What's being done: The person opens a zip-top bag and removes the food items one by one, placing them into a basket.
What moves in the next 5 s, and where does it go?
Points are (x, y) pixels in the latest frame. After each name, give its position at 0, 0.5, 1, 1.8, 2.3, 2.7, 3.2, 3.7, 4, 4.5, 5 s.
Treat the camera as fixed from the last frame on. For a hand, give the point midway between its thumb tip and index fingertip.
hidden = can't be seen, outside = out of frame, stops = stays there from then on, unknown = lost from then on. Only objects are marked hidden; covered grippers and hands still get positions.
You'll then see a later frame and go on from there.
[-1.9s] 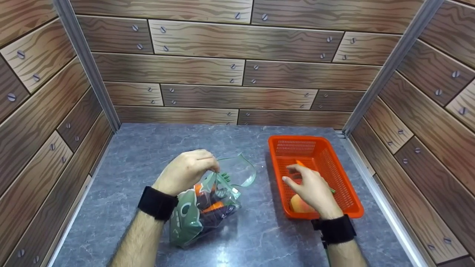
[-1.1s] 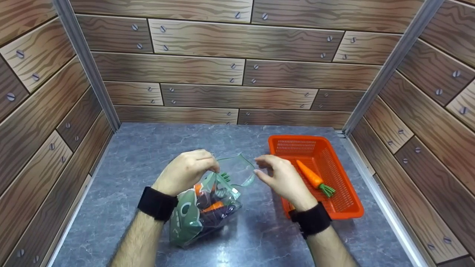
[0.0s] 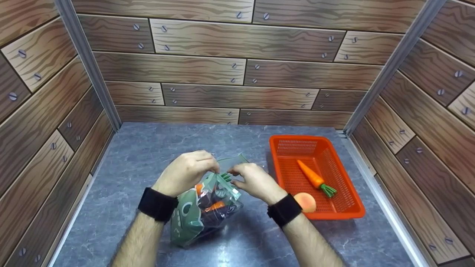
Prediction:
orange carrot with green top: (208, 185) (208, 185) (208, 185) (207, 185) (211, 185) (222, 179) (234, 174) (246, 167) (249, 165) (258, 162) (270, 158)
right hand: (237, 180) (231, 184) (235, 182) (235, 187) (236, 183) (241, 178) (253, 172) (267, 167) (273, 166) (283, 165) (295, 162)

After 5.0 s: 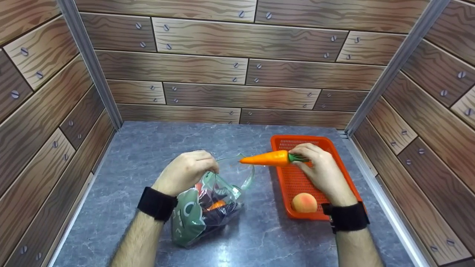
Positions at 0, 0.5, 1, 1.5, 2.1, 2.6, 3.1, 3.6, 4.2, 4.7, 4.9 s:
orange carrot with green top: (272, 158) (283, 156) (293, 152) (297, 151) (303, 154) (299, 163) (296, 169) (290, 173) stops
right hand: (296, 162) (308, 160) (316, 158) (319, 158) (322, 164) (316, 170) (310, 173) (300, 183) (293, 187) (285, 175) (281, 172)

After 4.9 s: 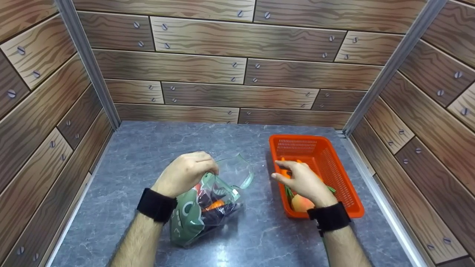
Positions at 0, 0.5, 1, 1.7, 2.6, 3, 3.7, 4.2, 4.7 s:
right hand: (280, 171) (263, 170) (247, 176) (236, 182) (233, 198) (232, 201) (235, 198) (233, 188) (245, 179)

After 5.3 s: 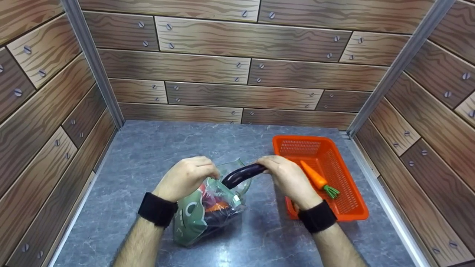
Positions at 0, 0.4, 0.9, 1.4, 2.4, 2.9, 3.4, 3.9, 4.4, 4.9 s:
dark purple eggplant: (246, 172) (256, 166) (274, 160) (302, 158) (315, 173) (316, 183) (315, 189) (315, 193) (315, 190) (312, 188)
right hand: (266, 169) (279, 165) (295, 162) (321, 164) (333, 183) (333, 191) (332, 197) (333, 201) (330, 190) (315, 178)

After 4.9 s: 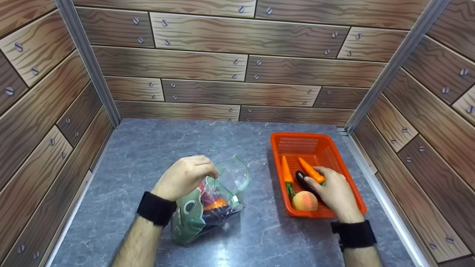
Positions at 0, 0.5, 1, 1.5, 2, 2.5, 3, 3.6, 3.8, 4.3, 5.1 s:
orange carrot with green top: (216, 204) (216, 204) (216, 204) (216, 204) (216, 204) (216, 204) (216, 204) (216, 204) (218, 210) (218, 207) (222, 193)
right hand: (313, 175) (298, 168) (282, 167) (265, 172) (249, 178) (235, 181) (231, 189) (243, 202) (250, 207) (251, 205) (249, 190)

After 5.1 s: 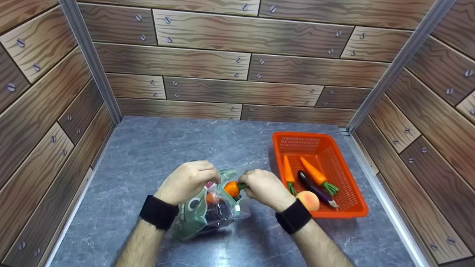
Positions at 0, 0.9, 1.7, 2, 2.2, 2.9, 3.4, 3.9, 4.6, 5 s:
orange carrot with green top: (224, 192) (236, 182) (248, 175) (252, 173) (254, 172) (267, 167) (278, 163) (292, 156) (307, 145) (311, 146)
right hand: (251, 189) (258, 178) (271, 171) (276, 171) (279, 171) (293, 168) (303, 166) (317, 162) (330, 155) (332, 156)

